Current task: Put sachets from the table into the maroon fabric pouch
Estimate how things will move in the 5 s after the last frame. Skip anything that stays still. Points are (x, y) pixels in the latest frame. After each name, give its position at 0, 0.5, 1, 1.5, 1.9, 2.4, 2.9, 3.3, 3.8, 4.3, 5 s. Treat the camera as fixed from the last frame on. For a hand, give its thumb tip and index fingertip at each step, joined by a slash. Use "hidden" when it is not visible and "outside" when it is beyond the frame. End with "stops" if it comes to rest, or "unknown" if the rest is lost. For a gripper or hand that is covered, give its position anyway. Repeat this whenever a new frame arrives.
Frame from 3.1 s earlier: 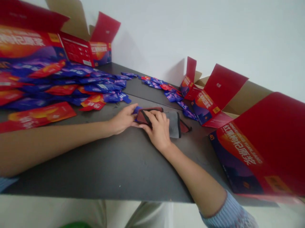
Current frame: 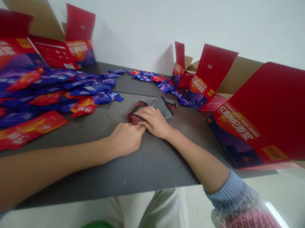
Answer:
maroon and grey fabric pouch: (152, 110) (168, 105) (162, 108) (150, 108) (162, 105) (149, 109) (162, 106) (151, 109) (160, 107) (149, 109) (158, 104)
blue-purple sachet: hidden (141, 115) (138, 117) (139, 116) (139, 115) (138, 115) (138, 115) (131, 120) (137, 115) stops
right hand: (139, 119)/(134, 112) (158, 107)/(149, 106) (149, 111)/(140, 108) (144, 119)/(133, 119) (156, 111)/(146, 107) (141, 119)/(132, 114) (151, 113)/(145, 107) (142, 119)/(133, 115) (149, 115)/(144, 106) (143, 120)/(133, 114) (153, 115)/(142, 107)

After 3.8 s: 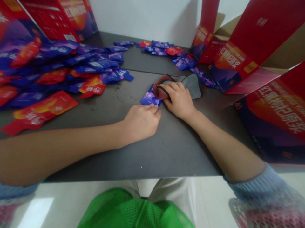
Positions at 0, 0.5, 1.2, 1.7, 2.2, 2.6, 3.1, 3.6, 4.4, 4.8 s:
maroon and grey fabric pouch: (178, 87) (165, 89) (175, 84) (179, 84) (163, 88) (164, 89) (176, 85) (161, 90) (183, 85) (183, 86)
left hand: (156, 118)/(158, 113) (155, 118)/(155, 117) (153, 118)/(158, 112) (155, 113)/(155, 114) (153, 114)/(154, 117) (154, 115)/(155, 117) (153, 116)/(156, 115) (152, 115)/(154, 118) (150, 114)/(155, 114) (151, 103)/(146, 91)
right hand: (164, 97)/(158, 87) (157, 104)/(146, 96) (168, 98)/(155, 88) (168, 96)/(160, 85) (158, 104)/(146, 95) (156, 103)/(147, 94) (168, 95)/(160, 84) (157, 102)/(147, 97) (171, 95)/(165, 86) (170, 95)/(165, 87)

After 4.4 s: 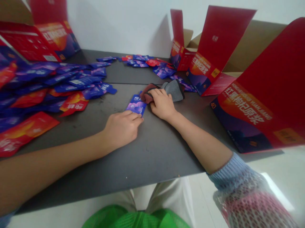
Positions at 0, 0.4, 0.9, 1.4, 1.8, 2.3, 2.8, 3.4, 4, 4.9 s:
maroon and grey fabric pouch: (163, 92) (163, 93) (163, 93) (163, 94) (162, 93) (166, 97) (160, 101) (167, 104) (180, 99) (153, 104)
blue-purple sachet: (137, 106) (136, 106) (133, 99) (52, 62) hidden hidden hidden hidden hidden hidden
blue-purple sachet: hidden hidden hidden hidden hidden hidden hidden (160, 77) (141, 123) (134, 124)
left hand: (134, 123)/(140, 122) (134, 113)/(129, 102) (132, 104)/(126, 99) (59, 69)/(47, 62) (9, 67)/(24, 75) (127, 107)/(125, 106) (136, 84)/(136, 74) (164, 81)/(161, 74) (139, 131)/(147, 110) (129, 139)/(134, 109)
right hand: (153, 102)/(147, 95) (153, 103)/(147, 95) (153, 104)/(147, 96) (154, 106)/(148, 98) (153, 105)/(147, 97) (153, 106)/(144, 97) (142, 113)/(141, 106) (141, 111)/(145, 105) (168, 95)/(168, 88) (138, 115)/(130, 114)

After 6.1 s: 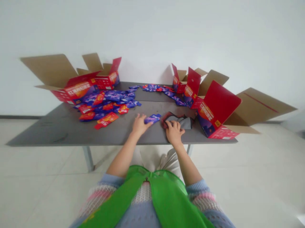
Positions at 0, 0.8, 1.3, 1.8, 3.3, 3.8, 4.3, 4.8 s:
maroon and grey fabric pouch: (176, 121) (173, 111) (159, 113) (159, 112) (163, 112) (165, 113) (162, 117) (163, 115)
left hand: (151, 122)/(145, 116) (148, 130)/(151, 124) (155, 131)/(152, 123) (150, 128)/(151, 124) stops
right hand: (168, 128)/(165, 122) (172, 106)/(167, 101) (149, 119)/(148, 114) (152, 112)/(149, 111) (152, 111)/(153, 110) (157, 112)/(153, 109) (151, 119)/(149, 117) (153, 119)/(148, 117)

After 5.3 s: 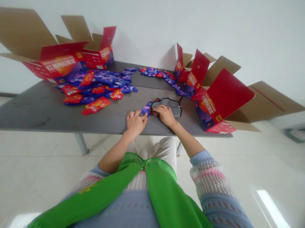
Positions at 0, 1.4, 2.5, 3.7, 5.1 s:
maroon and grey fabric pouch: (167, 108) (158, 97) (155, 106) (157, 106) (172, 103)
right hand: (159, 112)/(152, 110) (162, 89)/(157, 83) (155, 106)/(148, 101) (150, 113)/(143, 109) (159, 101)/(152, 100)

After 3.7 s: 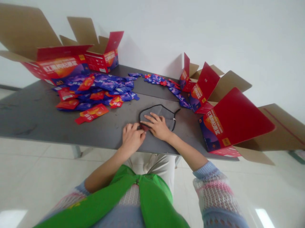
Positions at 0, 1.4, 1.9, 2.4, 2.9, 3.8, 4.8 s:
maroon and grey fabric pouch: (158, 119) (174, 116) (161, 123) (168, 115) (169, 116) (169, 114) (169, 112)
blue-purple sachet: hidden (149, 121) (149, 121) (148, 121) (148, 122) (148, 121) (151, 114)
left hand: (145, 132)/(145, 130) (144, 132)/(146, 127) (144, 133)/(145, 130) (144, 132)/(146, 127) (145, 132)/(147, 127) (144, 133)/(146, 126) (149, 110)/(151, 110)
right hand: (150, 126)/(143, 121) (161, 113)/(154, 111) (148, 127)/(142, 120) (157, 113)/(159, 109) (155, 116)/(154, 109) (155, 115)/(155, 108) (165, 104)/(161, 106)

